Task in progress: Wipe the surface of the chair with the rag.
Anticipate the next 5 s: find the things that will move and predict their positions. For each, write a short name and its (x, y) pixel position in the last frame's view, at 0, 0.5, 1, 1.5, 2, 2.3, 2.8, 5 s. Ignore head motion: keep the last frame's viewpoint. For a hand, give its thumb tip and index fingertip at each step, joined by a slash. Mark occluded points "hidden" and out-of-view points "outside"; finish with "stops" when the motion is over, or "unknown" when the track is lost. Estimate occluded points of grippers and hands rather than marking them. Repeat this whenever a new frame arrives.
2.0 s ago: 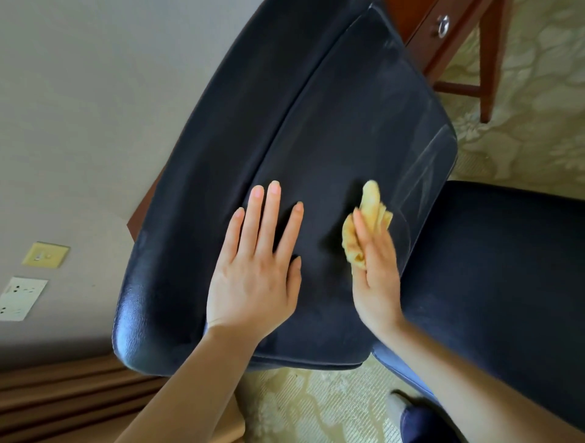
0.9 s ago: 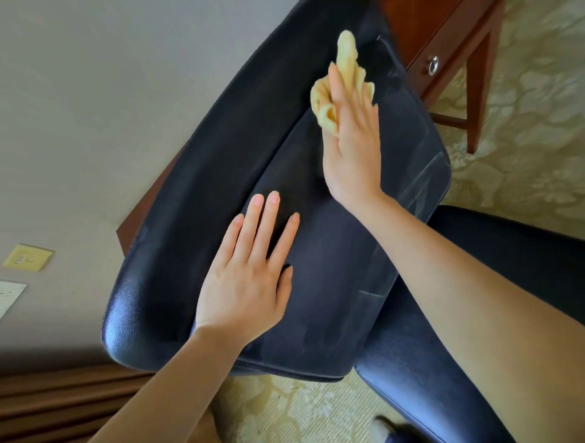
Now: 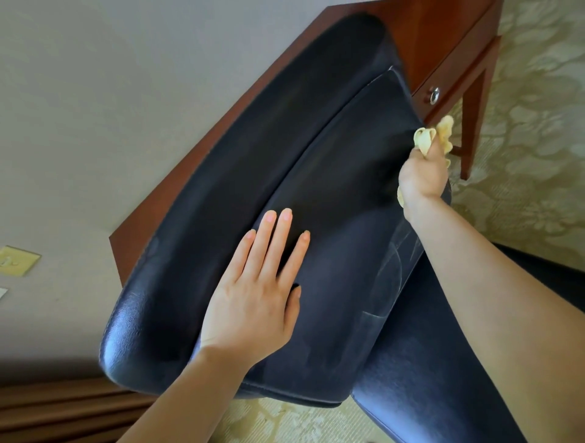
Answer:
yellow rag: (431, 142) (354, 204) (439, 206) (405, 221) (353, 273) (422, 195) (413, 237) hidden
right hand: (418, 147)/(435, 126) (348, 230)/(336, 191) (424, 213)/(443, 189) (388, 239)/(399, 206) (361, 288)/(340, 259) (408, 212)/(417, 182) (397, 248)/(415, 225) unknown

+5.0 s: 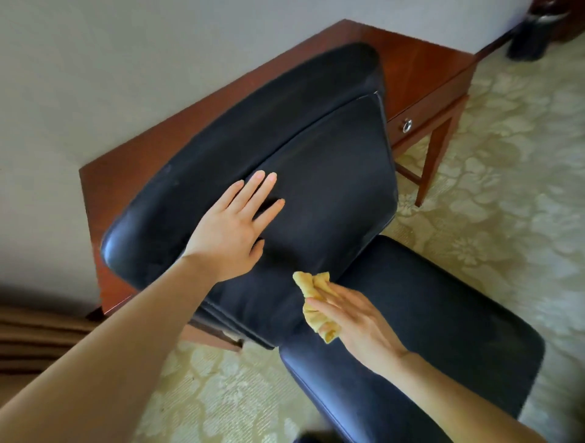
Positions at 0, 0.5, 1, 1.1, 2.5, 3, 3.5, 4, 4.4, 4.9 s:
yellow rag: hidden (371, 356) (460, 340) (485, 323) (356, 114) (361, 195) (368, 226) (378, 235) (386, 170) (382, 223)
left hand: (261, 237)/(277, 196) (370, 356)/(358, 319) (464, 368)/(456, 343) (499, 353)/(488, 332) (427, 242)/(397, 239) (394, 256)/(367, 263) (376, 276)/(358, 281) (377, 277)/(348, 279) (372, 277)/(349, 279) (370, 277)/(349, 280)

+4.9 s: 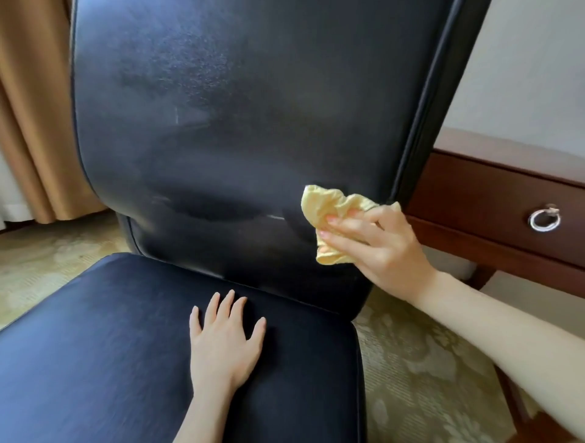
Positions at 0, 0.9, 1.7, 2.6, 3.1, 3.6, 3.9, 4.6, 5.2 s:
yellow rag: (336, 219) (242, 181) (229, 154) (224, 231) (234, 153) (88, 59) (71, 152) (243, 223) (110, 106)
left hand: (260, 311)/(243, 287) (258, 311)/(243, 287) (153, 336)/(146, 294) (147, 337)/(145, 302) (152, 337)/(147, 301) (155, 337)/(151, 299) (149, 336)/(149, 301) (153, 335)/(150, 298) (156, 340)/(145, 301)
right hand: (340, 228)/(327, 222) (264, 197)/(257, 211) (253, 164)/(245, 178) (251, 231)/(243, 236) (269, 160)/(261, 176) (96, 68)/(75, 58) (82, 165)/(72, 164) (279, 255)/(279, 256) (127, 116)/(100, 106)

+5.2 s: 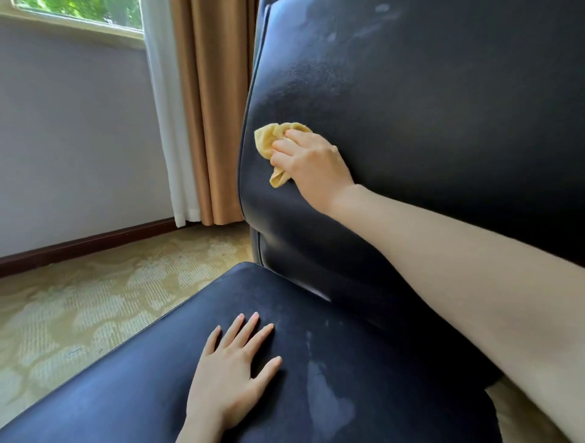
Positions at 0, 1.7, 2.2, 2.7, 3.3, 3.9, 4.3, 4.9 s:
yellow rag: (279, 146) (259, 232) (300, 259) (347, 289) (532, 350) (455, 170) outside outside
black office chair: (356, 251) (356, 251) (356, 251) (356, 251) (356, 251) (356, 251) (442, 132) (448, 78)
left hand: (279, 350)/(274, 311) (272, 348)/(268, 311) (270, 348)/(269, 313) (273, 346)/(274, 315) (280, 350)/(277, 315) (435, 140)/(399, 128) outside outside
right hand: (290, 154)/(271, 146) (275, 241)/(284, 246) unknown

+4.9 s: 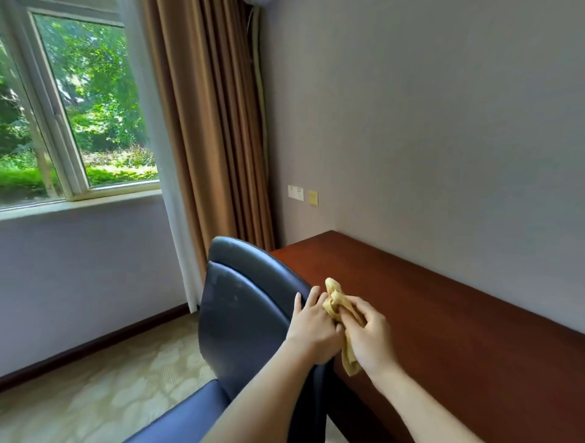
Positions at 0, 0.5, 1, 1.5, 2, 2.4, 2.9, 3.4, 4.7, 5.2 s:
yellow rag: (341, 318) (363, 374) (315, 427) outside outside outside outside outside outside outside
black office chair: (251, 338) (265, 362) outside outside outside outside outside outside outside outside
left hand: (340, 316)/(342, 298) (367, 399)/(357, 347) outside outside outside outside outside outside outside outside
right hand: (339, 311)/(332, 302) (349, 339)/(339, 343) (307, 424)/(296, 399) outside outside outside outside outside outside outside

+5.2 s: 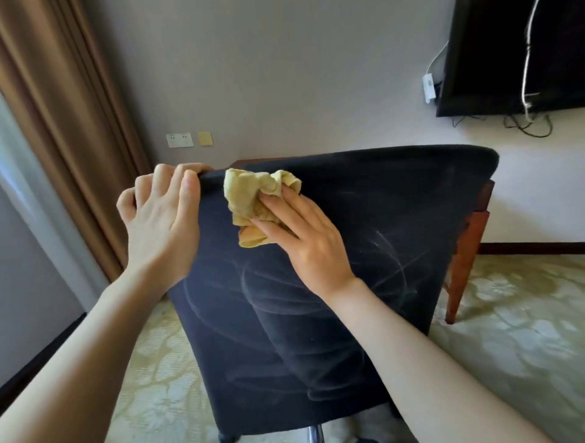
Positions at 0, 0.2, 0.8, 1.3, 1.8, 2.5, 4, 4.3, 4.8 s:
yellow rag: (256, 201) (337, 187) (453, 183) (325, 214) (332, 283) (352, 346) (362, 351) (366, 380) (423, 215)
black office chair: (306, 297) (313, 297) (336, 299) (349, 314) (350, 300) stops
right hand: (276, 213)/(257, 196) (342, 206)/(332, 179) (442, 183)/(466, 165) (303, 241)/(317, 200) (330, 297)/(316, 261) (377, 336)/(360, 337) (390, 325)/(356, 284) (359, 345)/(342, 332) (435, 207)/(458, 194)

